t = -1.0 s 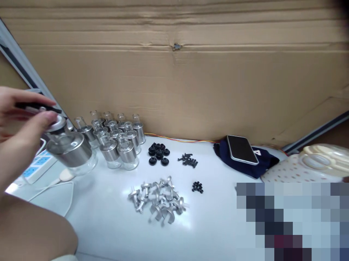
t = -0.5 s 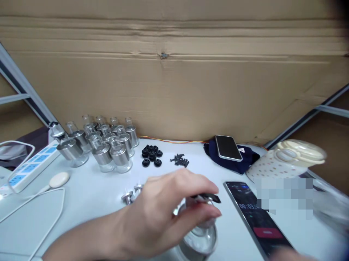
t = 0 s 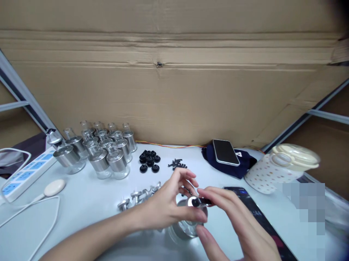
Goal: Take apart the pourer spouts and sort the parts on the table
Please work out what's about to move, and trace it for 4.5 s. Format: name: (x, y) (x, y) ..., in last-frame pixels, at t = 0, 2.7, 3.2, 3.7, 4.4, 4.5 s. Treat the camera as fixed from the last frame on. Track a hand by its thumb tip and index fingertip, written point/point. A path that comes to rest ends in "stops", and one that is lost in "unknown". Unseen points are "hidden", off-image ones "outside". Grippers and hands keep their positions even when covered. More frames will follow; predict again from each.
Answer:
glass bottle with steel sleeve: (188, 220) (69, 158) (75, 161) (81, 163) (82, 159) (82, 159)
silver pourer spout: (195, 202) hidden hidden hidden (165, 174) (166, 178)
black spout flip lid: (203, 202) hidden hidden hidden (170, 170) (171, 175)
left hand: (211, 218)/(196, 181) (75, 139)/(67, 144) unknown

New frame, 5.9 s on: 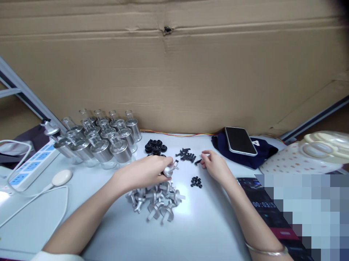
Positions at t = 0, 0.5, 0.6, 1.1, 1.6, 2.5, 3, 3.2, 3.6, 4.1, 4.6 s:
silver pourer spout: (171, 170) (172, 168) (174, 169) (183, 162) (182, 159) (195, 151) (204, 147) (203, 147) (204, 147) (203, 148) (195, 150)
black rubber stopper: (163, 173) (164, 169) (167, 168) (180, 160) (177, 157) (154, 140) (152, 144) stops
black spout flip lid: (198, 162) (195, 158) (192, 158) hidden hidden hidden hidden hidden hidden hidden hidden
small black spout tip cap: (177, 162) (180, 163) (184, 166) hidden hidden hidden hidden hidden hidden hidden hidden
left hand: (170, 178)/(165, 174) (165, 170)/(170, 165) (166, 172)/(171, 166) (177, 160)/(175, 162) (173, 153)/(166, 159) (151, 142)/(154, 139) (144, 143)/(149, 146) (144, 142)/(147, 145) (147, 142)/(149, 144) (148, 142)/(150, 142) (146, 140)/(155, 134)
right hand: (203, 157)/(200, 158) (199, 155)/(196, 156) (192, 154)/(190, 158) (185, 156)/(190, 172) (183, 164)/(181, 165) (198, 148)/(195, 155) (205, 144)/(199, 150) (205, 145)/(200, 151) (206, 144)/(200, 151) (204, 145)/(199, 152) (198, 149)/(193, 156)

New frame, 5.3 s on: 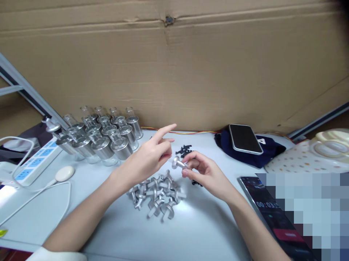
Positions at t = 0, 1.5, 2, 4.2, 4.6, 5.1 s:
glass bottle with steel sleeve: (68, 144) (68, 144) (68, 144) (68, 144) (68, 144) (61, 148)
silver pourer spout: (178, 162) (167, 150) (166, 151) (149, 175) hidden hidden
silver pourer spout: (53, 125) (53, 125) (53, 125) (53, 125) (53, 125) (41, 128)
small black spout tip cap: hidden (192, 157) (199, 172) hidden hidden hidden
left hand: (169, 152)/(168, 159) (162, 150)/(164, 151) (161, 151)/(164, 153) unknown
right hand: (182, 170)/(183, 163) (193, 157)/(190, 160) (202, 171)/(197, 174) (178, 176)/(173, 167) (186, 160)/(182, 155) (179, 158)/(177, 154)

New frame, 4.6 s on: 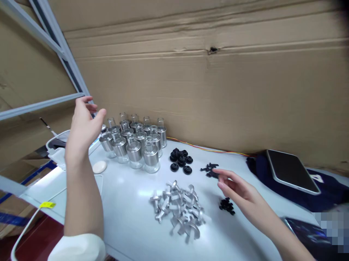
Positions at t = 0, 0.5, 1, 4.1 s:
glass bottle with steel sleeve: (108, 144) (104, 144) (98, 140) outside
silver pourer spout: (103, 129) (96, 126) (91, 120) outside
black spout flip lid: (102, 121) (98, 121) (93, 114) outside
left hand: (105, 109)/(91, 97) (109, 133)/(100, 137) (105, 128)/(95, 129) outside/(253, 223)
right hand: (219, 180)/(212, 173) (212, 176)/(208, 171) (220, 179)/(213, 173) (242, 250)/(257, 260)

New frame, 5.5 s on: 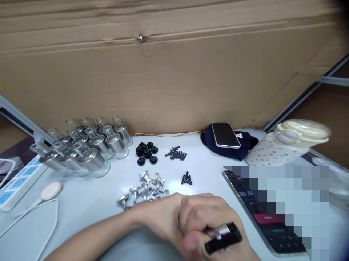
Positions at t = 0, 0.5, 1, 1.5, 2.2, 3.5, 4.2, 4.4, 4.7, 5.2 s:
glass bottle with steel sleeve: hidden (194, 230) (204, 226) (132, 180) (109, 158) stops
silver pourer spout: (219, 234) (213, 203) (242, 214) (224, 218) (207, 217) (164, 177) (167, 185) (168, 191) (170, 196) (171, 189)
black spout flip lid: (224, 240) (217, 199) (260, 218) (228, 217) hidden (167, 175) (171, 179) (172, 183) (174, 183) (188, 151)
left hand: (203, 259)/(188, 232) outside/(195, 240) outside/(219, 205) (134, 169)/(140, 148) (104, 147)/(105, 146) (163, 186)/(154, 187) (169, 196)/(158, 196) (170, 199)/(157, 199) (173, 202)/(162, 197) (165, 192)/(167, 187)
right hand: (180, 240)/(210, 260) (191, 204)/(210, 230) (243, 192)/(234, 195) (205, 206)/(215, 194) (202, 199)/(199, 199) (156, 184)/(159, 168) (160, 194)/(168, 179) (162, 193)/(171, 184) (173, 183)/(172, 190) (184, 150)/(185, 147)

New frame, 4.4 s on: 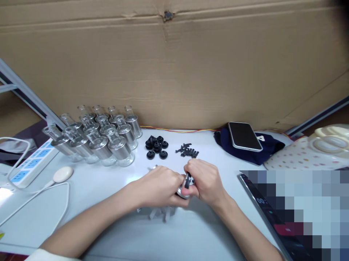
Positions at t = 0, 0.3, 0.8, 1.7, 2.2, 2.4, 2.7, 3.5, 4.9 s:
silver pourer spout: (184, 188) (185, 194) (184, 187) (179, 165) (178, 165) (177, 161) (176, 158) (177, 163) (179, 167)
black spout flip lid: (188, 181) (192, 181) (205, 149) (198, 157) (198, 157) (198, 156) hidden hidden hidden
left hand: (183, 197)/(169, 196) (186, 200)/(174, 194) (178, 189)/(179, 184) (176, 174)/(179, 165) (174, 174)/(179, 162) (174, 170)/(174, 158) (175, 167)/(175, 156) (177, 163)/(172, 164) (182, 174)/(172, 174)
right hand: (183, 192)/(187, 182) (195, 183)/(189, 188) (200, 148)/(201, 144) (204, 156)/(196, 153) (203, 158)/(198, 159) (201, 152)/(195, 153) (186, 158)/(180, 155) (182, 162)/(181, 170) (181, 164)/(183, 177)

